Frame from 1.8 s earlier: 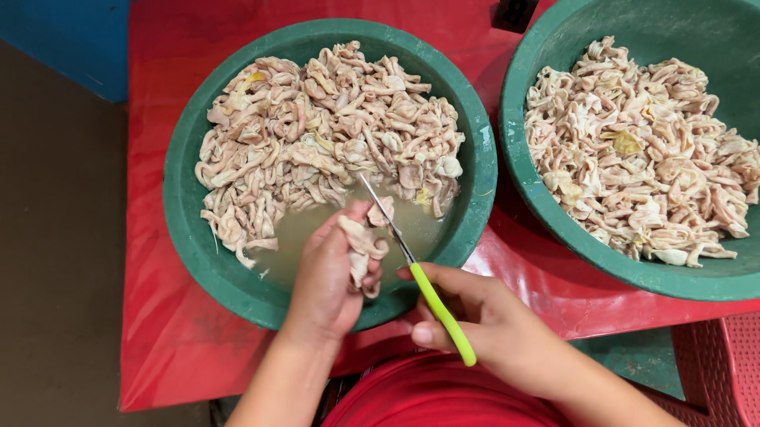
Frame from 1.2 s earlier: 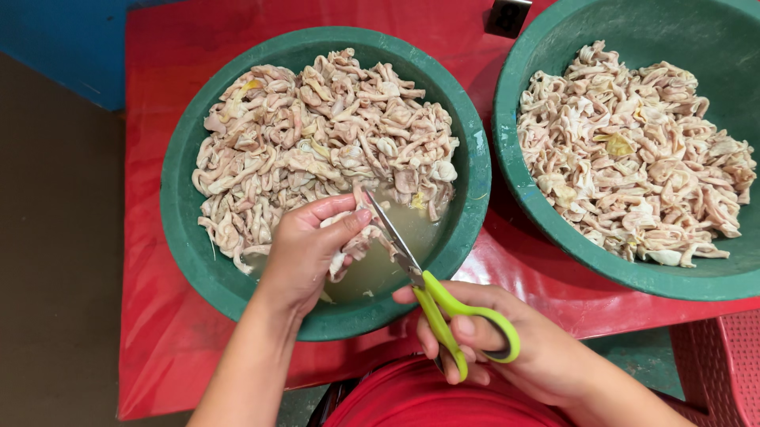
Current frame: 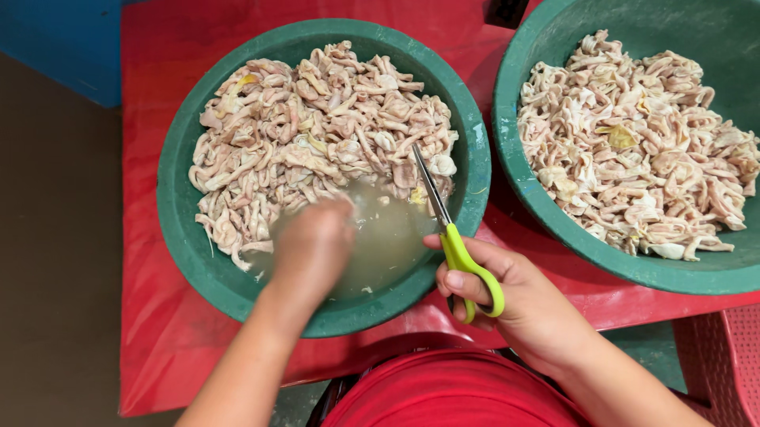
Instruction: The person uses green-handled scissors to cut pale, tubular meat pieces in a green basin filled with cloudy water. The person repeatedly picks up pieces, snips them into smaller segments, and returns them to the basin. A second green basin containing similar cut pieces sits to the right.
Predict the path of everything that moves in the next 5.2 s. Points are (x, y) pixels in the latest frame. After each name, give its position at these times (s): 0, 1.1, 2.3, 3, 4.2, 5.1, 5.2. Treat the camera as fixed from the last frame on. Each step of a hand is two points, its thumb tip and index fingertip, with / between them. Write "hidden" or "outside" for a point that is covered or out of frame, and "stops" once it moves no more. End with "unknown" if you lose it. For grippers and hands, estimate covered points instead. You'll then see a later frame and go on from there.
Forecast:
green-handled scissors: (452, 238) (514, 241) (724, 234) (509, 246) (403, 282) (412, 270) (432, 252)
long pale intestine piece: (354, 213) (397, 217) hidden hidden hidden hidden hidden
short pale intestine piece: hidden hidden hidden hidden (354, 217) (361, 214) (366, 206)
left hand: (347, 226)/(354, 218) (419, 202)/(411, 204) (610, 58)/(615, 47) (438, 197)/(418, 200) (359, 229)/(360, 206) (354, 215)/(369, 208) (349, 217)/(366, 201)
right hand: (448, 278)/(429, 244) (506, 309)/(482, 245) (701, 301)/(671, 224) (507, 305)/(480, 253) (435, 322)/(383, 296) (456, 286)/(383, 285) (505, 235)/(402, 270)

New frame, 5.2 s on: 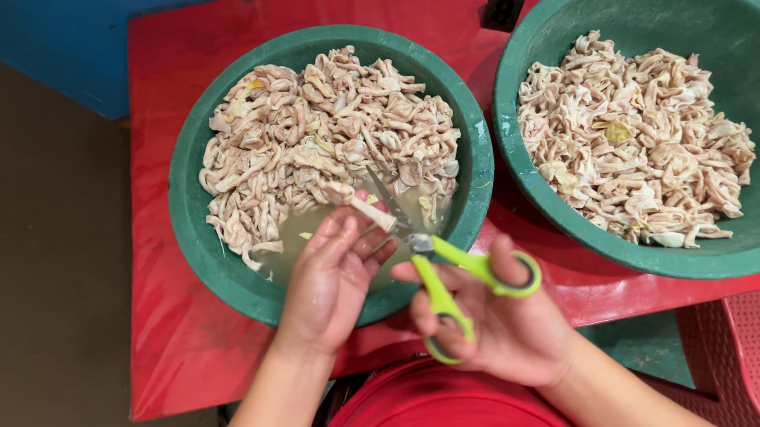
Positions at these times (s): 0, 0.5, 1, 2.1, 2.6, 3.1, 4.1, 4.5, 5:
green-handled scissors: (430, 253) (424, 270) (413, 267) (461, 249) (464, 255) (448, 257) (454, 259) (437, 299) (430, 300)
short pale intestine piece: (363, 209) (364, 211) (379, 214) hidden (314, 211) hidden hidden (331, 267) (341, 272)
left hand: (346, 221)/(363, 204) (338, 197)/(349, 197) (370, 212)/(384, 208) (330, 215)/(330, 212) (310, 179)/(316, 186) (263, 202)/(263, 202) (323, 268)/(322, 264) (334, 206)/(343, 203) (342, 210)/(348, 202)
right hand: (502, 234)/(401, 272) (498, 279)/(397, 293) (412, 330)/(389, 281) (462, 292)/(438, 266) (462, 299)/(440, 271) (444, 308)/(425, 273) (454, 311)/(432, 274) (452, 366)/(415, 323) (448, 363)/(409, 328)

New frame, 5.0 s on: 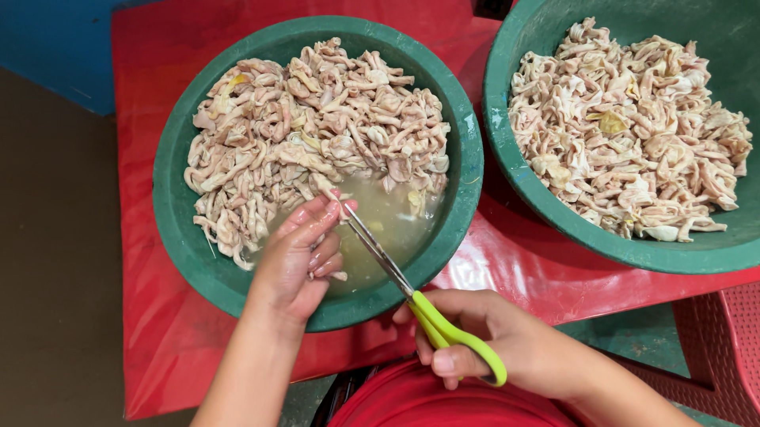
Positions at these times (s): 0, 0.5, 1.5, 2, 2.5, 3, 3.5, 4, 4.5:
green-handled scissors: (417, 300) (405, 270) (415, 282) (409, 267) (415, 262) (435, 246) (449, 242) (463, 243) (465, 253)
short pale intestine piece: (330, 272) (362, 289) (338, 264) (351, 284) hidden hidden hidden hidden hidden
thin pale intestine piece: (332, 193) (355, 198) (358, 211) (371, 212) (376, 223) (292, 218) (331, 236) (342, 235) hidden
left hand: (330, 209)/(336, 201) (361, 224)/(363, 205) (333, 198)/(342, 200) (355, 213)/(372, 213) (364, 217)/(369, 211) (295, 221)/(290, 220) (333, 205)/(340, 218) (362, 187)/(355, 186) (403, 212)/(411, 218)
right hand: (434, 364)/(397, 327) (419, 324)/(387, 289) (461, 325)/(393, 304) (410, 336)/(391, 280) (421, 316)/(399, 289) (433, 303)/(412, 266) (445, 297)/(425, 258) (458, 299)/(437, 261) (468, 308)/(442, 269)

